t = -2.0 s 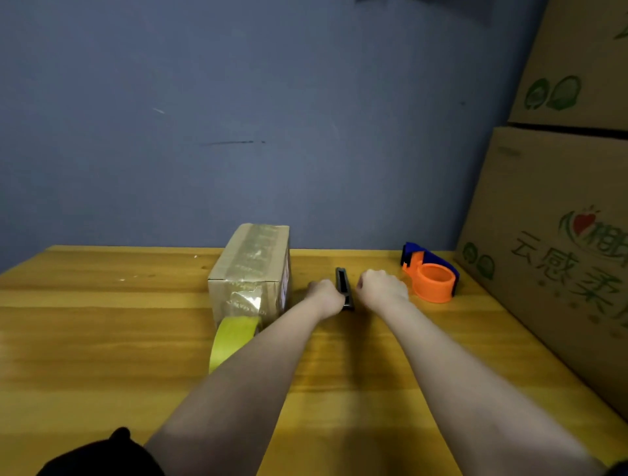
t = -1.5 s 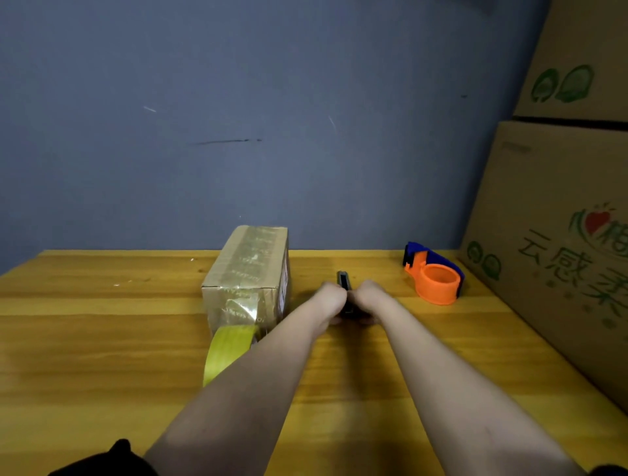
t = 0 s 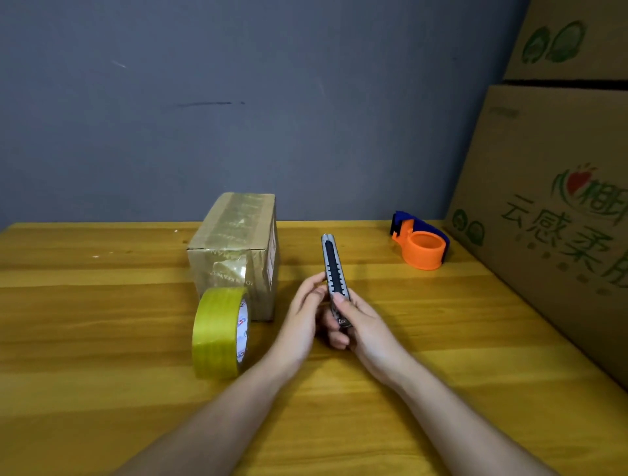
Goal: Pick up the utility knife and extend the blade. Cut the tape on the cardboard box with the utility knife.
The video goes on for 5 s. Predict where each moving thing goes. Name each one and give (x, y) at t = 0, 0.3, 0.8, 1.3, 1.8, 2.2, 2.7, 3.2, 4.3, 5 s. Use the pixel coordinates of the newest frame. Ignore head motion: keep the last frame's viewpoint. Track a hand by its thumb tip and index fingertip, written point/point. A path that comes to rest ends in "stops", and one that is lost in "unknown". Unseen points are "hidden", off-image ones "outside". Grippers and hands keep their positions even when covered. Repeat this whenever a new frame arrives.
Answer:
black and silver utility knife: (336, 281) (337, 279) (343, 289) (340, 285) (339, 286) (342, 290) (343, 291) (300, 265) (269, 280) (227, 284)
left hand: (321, 286)/(337, 273) (334, 289)/(350, 282) (334, 295)/(342, 272) (335, 294)/(342, 277) (333, 295)/(341, 275) (337, 298)/(339, 270) (341, 316)/(336, 272) (207, 284)/(208, 252) (223, 296)/(215, 245) (224, 294)/(214, 242)
right hand: (332, 294)/(322, 295) (338, 284)/(327, 298) (334, 294)/(322, 289) (340, 285)/(331, 300) (335, 290)/(327, 292) (340, 289)/(329, 295) (340, 286)/(325, 291) (305, 271)/(294, 270) (281, 289)/(278, 281) (258, 286)/(225, 256)

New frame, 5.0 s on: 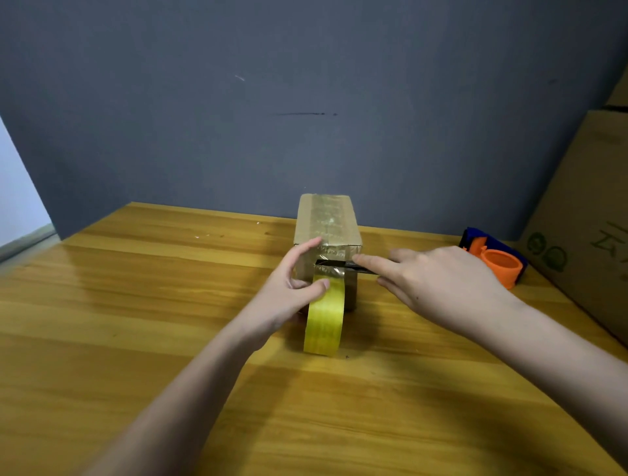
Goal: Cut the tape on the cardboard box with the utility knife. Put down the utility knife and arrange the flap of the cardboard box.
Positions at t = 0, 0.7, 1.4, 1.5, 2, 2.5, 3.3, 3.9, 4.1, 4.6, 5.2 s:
black and silver utility knife: (361, 268) (348, 269) (363, 270) (363, 272) (396, 271) (498, 292) (524, 335) (467, 309) stops
yellowish roll of packing tape: (325, 315) (324, 315) (321, 314) (320, 314) (321, 320) (390, 313) (410, 305) (441, 316) (421, 305) stops
left hand: (331, 280)/(327, 235) (329, 280)/(326, 235) (331, 278)/(322, 229) (331, 278)/(319, 224) (318, 290)/(304, 247) (406, 297)/(388, 250) (431, 338)/(440, 303) (455, 323)/(447, 299) (387, 260)/(379, 249) (332, 240)/(336, 227) (330, 260)/(331, 224)
right hand: (370, 275)/(342, 247) (398, 291)/(360, 260) (423, 300)/(372, 265) (423, 300)/(373, 265) (387, 282)/(381, 261) (442, 277)/(433, 271) (470, 320)/(474, 310) (475, 298)/(479, 288) (413, 259)/(411, 248) (341, 240)/(335, 225) (331, 258)/(334, 223)

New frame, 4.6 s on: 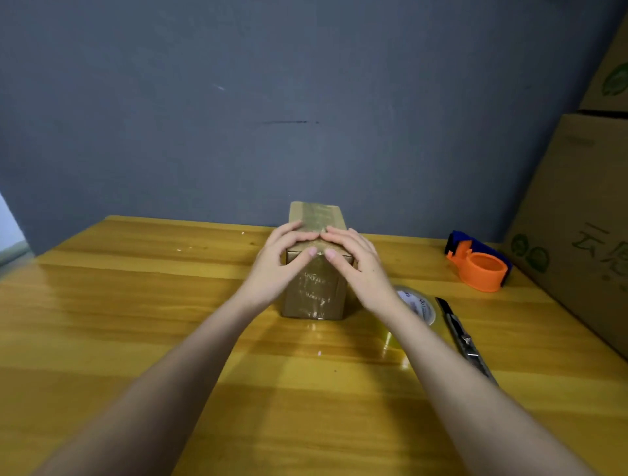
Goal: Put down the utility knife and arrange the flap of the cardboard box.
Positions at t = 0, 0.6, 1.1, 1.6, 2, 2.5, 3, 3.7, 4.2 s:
left hand: (316, 251)/(320, 237) (315, 271)/(315, 234) (324, 267)/(318, 238) (326, 273)/(316, 237) (323, 286)/(315, 235) (317, 265)/(317, 238) (318, 280)/(316, 235) (322, 278)/(316, 236) (311, 255)/(314, 237)
right hand: (325, 250)/(319, 234) (316, 269)/(318, 232) (323, 261)/(318, 234) (324, 258)/(319, 233) (320, 283)/(320, 232) (322, 254)/(320, 235) (317, 286)/(319, 235) (323, 276)/(322, 233) (318, 253)/(321, 238)

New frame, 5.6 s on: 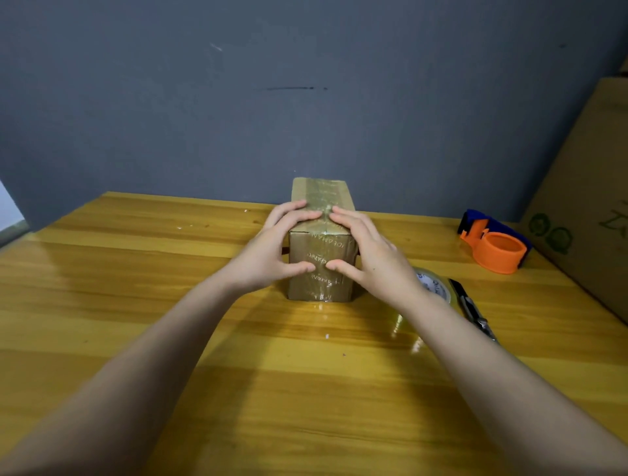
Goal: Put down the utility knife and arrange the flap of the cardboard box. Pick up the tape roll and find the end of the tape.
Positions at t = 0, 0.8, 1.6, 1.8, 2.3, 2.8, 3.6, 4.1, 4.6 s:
left hand: (316, 266)/(320, 213) (319, 246)/(322, 211) (321, 244)/(323, 213) (318, 260)/(322, 214) (304, 261)/(319, 208) (313, 243)/(323, 181) (431, 322)/(425, 295) (426, 299)/(420, 299) (399, 285)/(436, 290)
right hand: (325, 262)/(329, 210) (316, 252)/(331, 214) (321, 243)/(330, 213) (319, 258)/(331, 212) (329, 256)/(327, 206) (345, 246)/(346, 195) (439, 277)/(441, 259) (431, 292)/(434, 247) (387, 325)/(415, 249)

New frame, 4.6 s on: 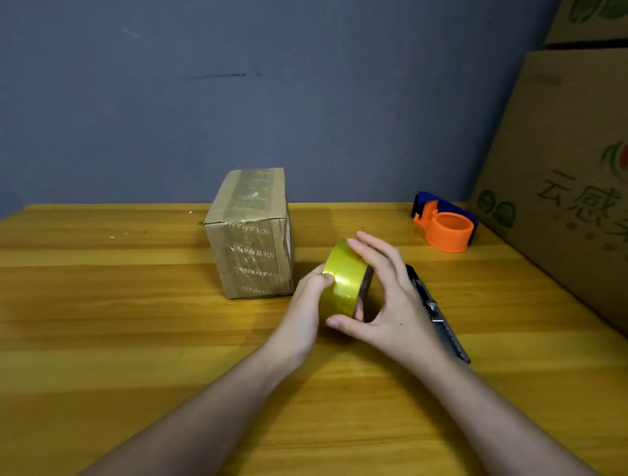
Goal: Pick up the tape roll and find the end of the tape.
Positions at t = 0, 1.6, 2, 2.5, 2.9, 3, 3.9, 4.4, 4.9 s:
left hand: (334, 275)/(370, 276) (339, 278)/(370, 273) (342, 275)/(367, 269) (334, 295)/(355, 261) unknown
right hand: (324, 319)/(347, 235) (335, 310)/(358, 239) (335, 309)/(358, 239) (335, 309)/(357, 240) (349, 282)/(350, 241) (347, 284)/(349, 242) (341, 292)/(348, 282) (341, 290)/(345, 275) (341, 290)/(344, 264)

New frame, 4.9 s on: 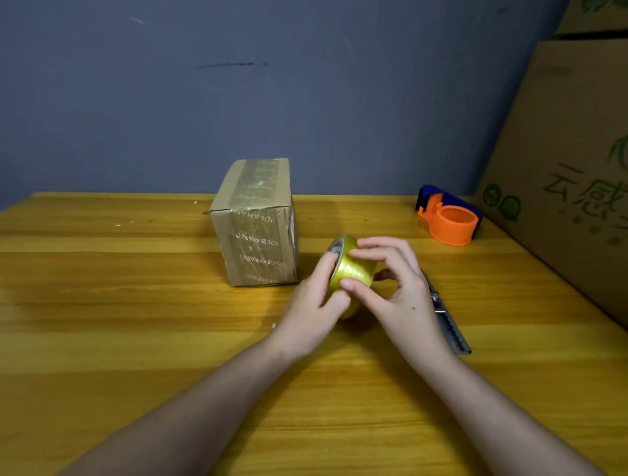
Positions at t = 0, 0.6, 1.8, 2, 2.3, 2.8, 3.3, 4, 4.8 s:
yellowish roll of packing tape: (350, 276) (356, 280) (340, 281) (337, 279) (340, 278) (343, 279) (349, 277) (350, 274) (362, 278)
left hand: (345, 286)/(350, 258) (364, 298)/(358, 267) (357, 306)/(354, 274) (355, 295)/(353, 259) (353, 295)/(353, 256) (356, 300)/(355, 274) (356, 293)/(355, 266) (349, 282)/(356, 269) (378, 295)/(369, 262)
right hand: (345, 279)/(348, 253) (362, 266)/(367, 260) (372, 272)/(372, 266) (368, 273)/(368, 268) (359, 270)/(357, 253) (365, 263)/(366, 265) (357, 268)/(362, 244) (354, 265)/(359, 266) (378, 255)/(377, 249)

